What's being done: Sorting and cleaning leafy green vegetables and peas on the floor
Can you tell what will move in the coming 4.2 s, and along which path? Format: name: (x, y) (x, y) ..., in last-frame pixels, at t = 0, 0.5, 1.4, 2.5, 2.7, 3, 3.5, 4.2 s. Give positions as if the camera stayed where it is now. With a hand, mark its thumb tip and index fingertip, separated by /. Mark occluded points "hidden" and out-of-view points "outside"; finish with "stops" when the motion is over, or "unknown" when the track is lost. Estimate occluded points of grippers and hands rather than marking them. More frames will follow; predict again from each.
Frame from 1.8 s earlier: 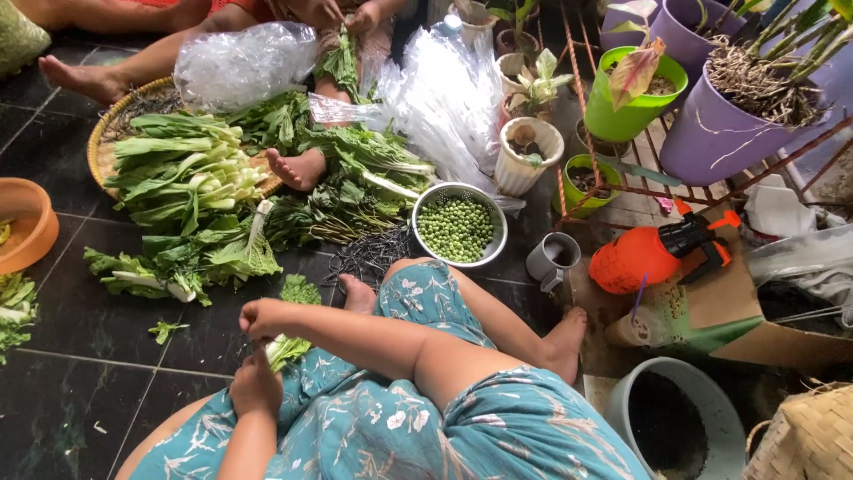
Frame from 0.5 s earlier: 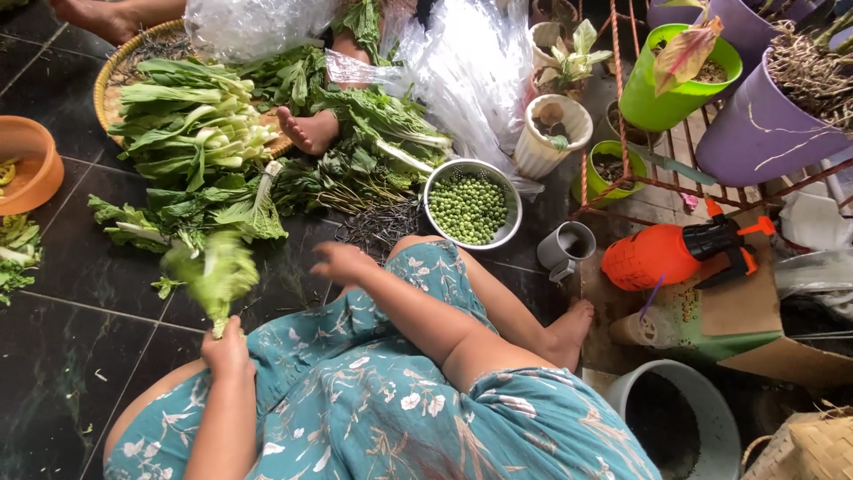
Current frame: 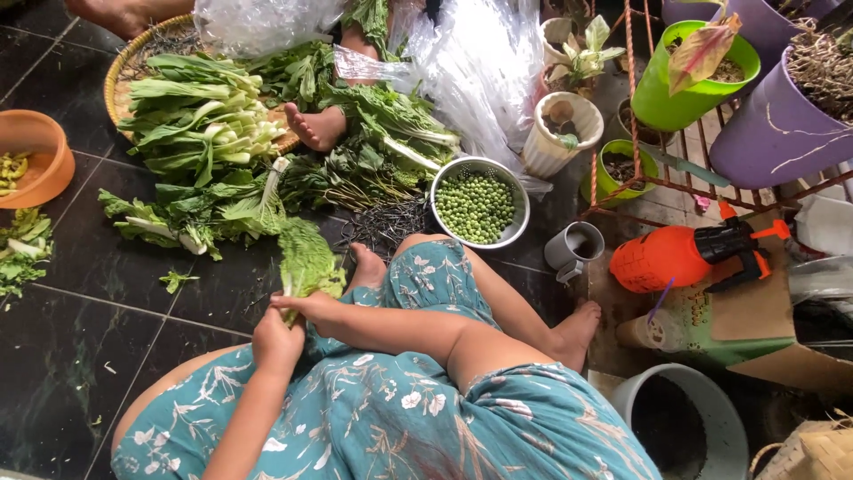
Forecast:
bunch of leafy greens: (307, 269) (416, 174) (392, 145) stops
bunch of pale white-stemmed greens: hidden hidden hidden hidden hidden (212, 211) (177, 213) (200, 222)
left hand: (306, 317)/(285, 316) (300, 333)/(272, 326) (314, 318)/(292, 310) (321, 325)/(307, 319) stops
right hand: (259, 299)/(280, 304) (385, 177)/(381, 180) (399, 187)/(410, 155) (291, 200)/(285, 193) (300, 205)/(289, 199) (279, 221)/(268, 198) (213, 244)/(217, 197) (242, 254)/(211, 200)

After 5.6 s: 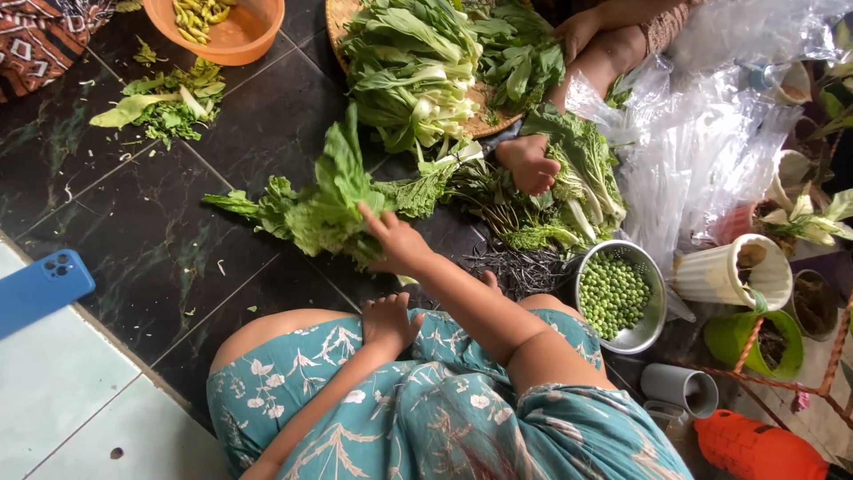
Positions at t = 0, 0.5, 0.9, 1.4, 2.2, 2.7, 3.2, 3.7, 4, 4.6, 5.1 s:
bunch of broad-leaf mustard greens: (424, 187) (424, 187) (431, 167) (526, 189) (433, 256) (456, 273) (467, 262) (458, 254) (416, 234) (422, 226) (427, 230)
bunch of pale white-stemmed greens: (346, 193) (387, 191) stops
bunch of long dark leafy greens: (267, 211) (286, 194) stops
bunch of white-stemmed leafy greens: (336, 229) (387, 234) stops
black twist tie: hidden hidden hidden hidden hidden (432, 316) (454, 328) (450, 319) (448, 305) (459, 323) (448, 323)
left hand: (422, 314)/(403, 303) (417, 310)/(402, 296) (419, 303)/(401, 288) (404, 283)/(392, 276) (423, 327)/(408, 302) (446, 340)/(439, 309) (447, 339)/(449, 320) (457, 336)/(452, 303) (422, 314)/(420, 288) (431, 313)/(424, 287) (442, 320)/(431, 308)
right hand: (371, 268)/(359, 204) (436, 168)/(421, 147) (455, 162)/(447, 154) (513, 187)/(515, 181) (440, 256)/(440, 260) (484, 294)/(491, 287) (469, 335)/(478, 336) (465, 321)/(477, 329) (480, 310)/(492, 316) (465, 327)/(465, 330) (455, 315)/(458, 324)

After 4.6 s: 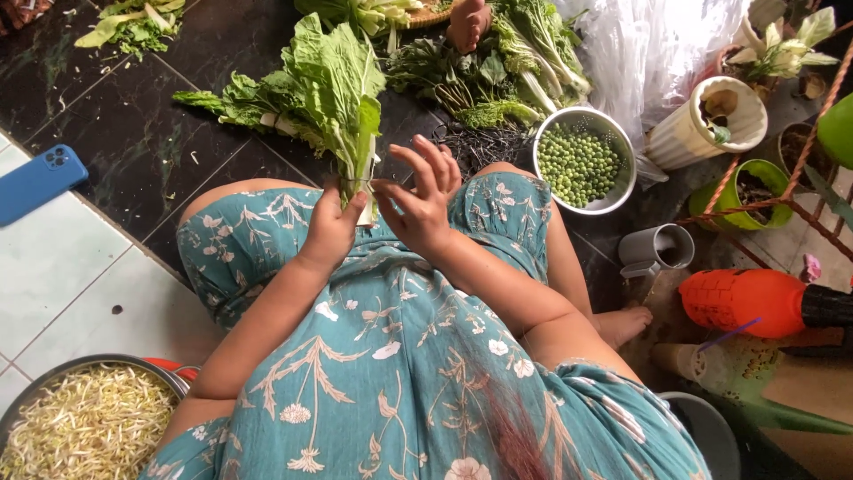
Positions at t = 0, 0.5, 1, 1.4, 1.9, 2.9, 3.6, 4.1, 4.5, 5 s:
bunch of broad-leaf mustard greens: (345, 113) (352, 119) (351, 133) (333, 123) (385, 129) (747, 60) (550, 41) stops
black twist tie: (367, 181) (367, 191) (381, 199) (504, 122) hidden hidden hidden hidden hidden hidden
left hand: (365, 196)/(359, 175) (375, 202)/(367, 193) (367, 202)/(354, 198) (355, 201)/(342, 205) (378, 213)/(367, 202) (330, 220)/(313, 198) (339, 213)/(325, 193) (336, 218)/(324, 197) (329, 205)/(314, 192) (329, 209)/(317, 190)
right hand: (374, 186)/(371, 186) (373, 185)/(375, 191) (379, 199)/(384, 204) (497, 128)/(501, 115) (378, 195)/(373, 178) (683, 40)/(695, 33) (502, 138)/(526, 113) (524, 122)/(532, 114) (526, 121)/(534, 121) (501, 72)/(499, 56)

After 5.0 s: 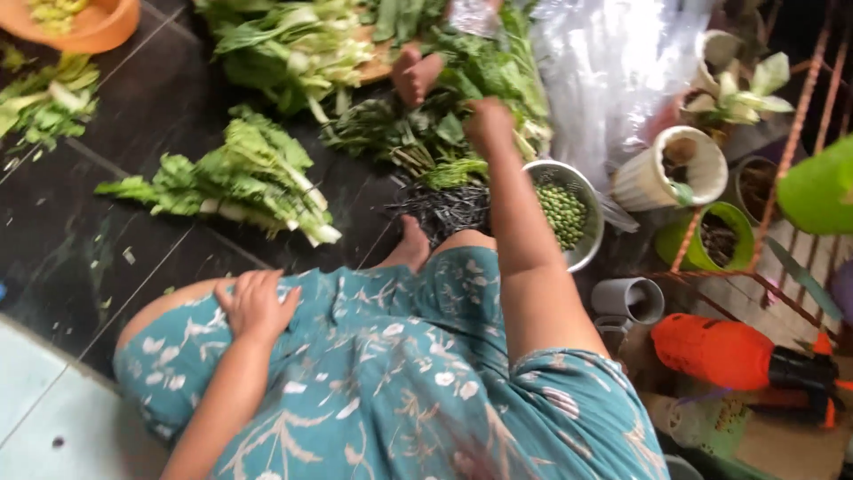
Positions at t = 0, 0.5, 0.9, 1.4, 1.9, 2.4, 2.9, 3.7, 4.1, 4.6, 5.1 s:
bunch of pale white-stemmed greens: (277, 163) (284, 170) (323, 164) (282, 260) (292, 230) (302, 239) (314, 237) (301, 248) (267, 239) (279, 238) (304, 236)
black twist tie: hidden hidden hidden (322, 265) (328, 287) (321, 288) (327, 298) (326, 290) (330, 286) (336, 333) (333, 310)
left hand: (296, 291)/(281, 272) (307, 295)/(291, 278) (310, 292)/(296, 277) (329, 275)/(327, 255) (321, 290)/(319, 276) (308, 299)/(318, 270) (308, 308)/(324, 280) (329, 312)/(330, 280) (307, 296)/(305, 267) (320, 300)/(318, 266) (331, 301)/(332, 274)
right hand: (469, 123)/(465, 107) (317, 206)/(327, 193) (360, 201)/(356, 200) (325, 322)/(338, 263) (340, 310)/(347, 283) (340, 307)/(348, 301) (347, 301)/(353, 298) (338, 306)/(347, 293) (383, 281)/(387, 294) (363, 339)/(369, 302) (340, 306)/(331, 304)

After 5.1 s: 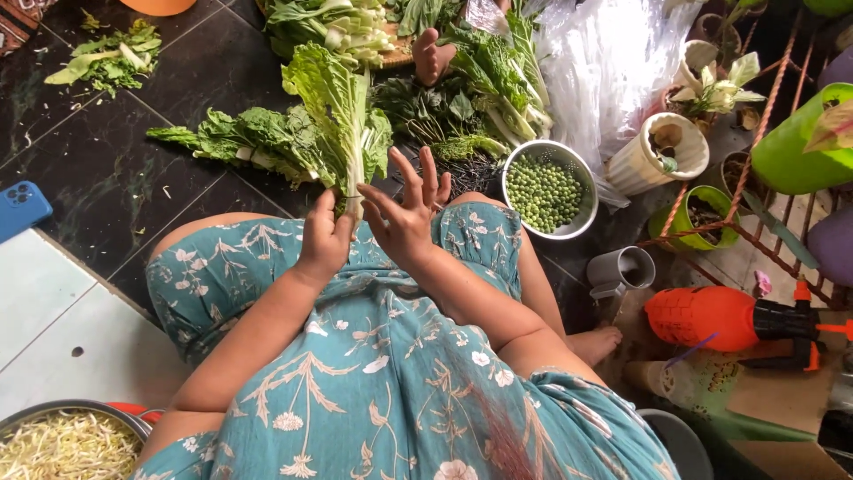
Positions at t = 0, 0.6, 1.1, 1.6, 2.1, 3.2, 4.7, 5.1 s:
bunch of pale white-stemmed greens: (340, 131) (355, 134) (311, 127) (295, 119) (291, 122) (399, 166) (508, 52) (505, 77)
black twist tie: (357, 197) (362, 202) (459, 153) (492, 168) (457, 167) hidden hidden hidden
left hand: (351, 214)/(353, 193) (363, 213)/(346, 187) (329, 206)/(313, 184) (324, 200)/(309, 183) (320, 205)/(307, 186) (358, 192)/(351, 160) (245, 214)/(230, 201) (250, 215)/(241, 203)
right hand: (364, 196)/(357, 189) (362, 198)/(367, 200) (460, 154)/(451, 151) (488, 172)/(490, 169) (457, 160)/(456, 162) (392, 181)/(381, 176) (509, 106)/(544, 82) (377, 160)/(384, 152)

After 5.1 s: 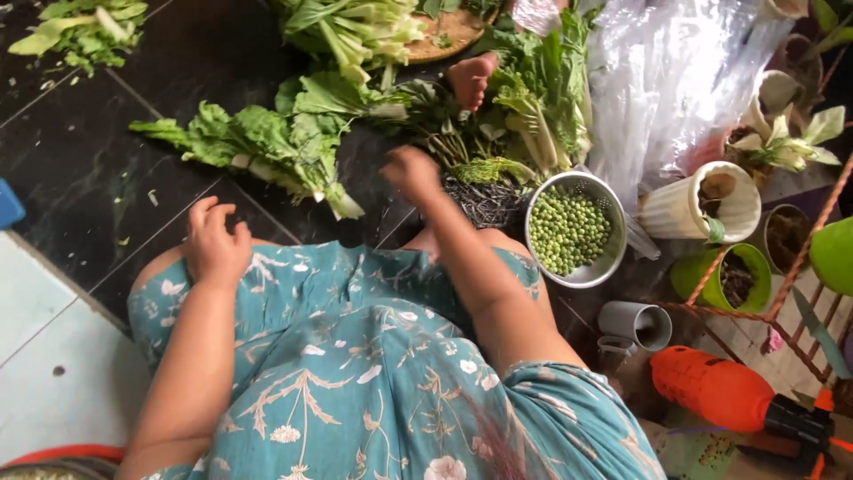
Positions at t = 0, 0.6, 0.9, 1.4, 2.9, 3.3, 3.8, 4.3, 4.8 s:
bunch of crinkled leafy greens: (300, 144) (313, 159) (307, 166) (328, 150) (322, 185) (306, 187) (294, 186) (296, 182) (299, 179)
black twist tie: hidden hidden hidden hidden (335, 233) (327, 240) (340, 222) (326, 257) (322, 243)
left hand: (243, 226)/(234, 213) (247, 237)/(235, 227) (251, 237)/(239, 226) (269, 227)/(264, 220) (328, 253)/(343, 239) (319, 250)/(335, 237) (310, 243)/(327, 228) (344, 246)/(334, 256) (331, 247)/(340, 261)
right hand: (387, 168)/(395, 158) (356, 197)/(363, 182) (362, 199)/(364, 186) (376, 191)/(381, 167) (359, 227)/(362, 226) (346, 238)/(338, 214) (397, 195)/(394, 199) (349, 259)/(327, 252) (323, 241)/(325, 244)

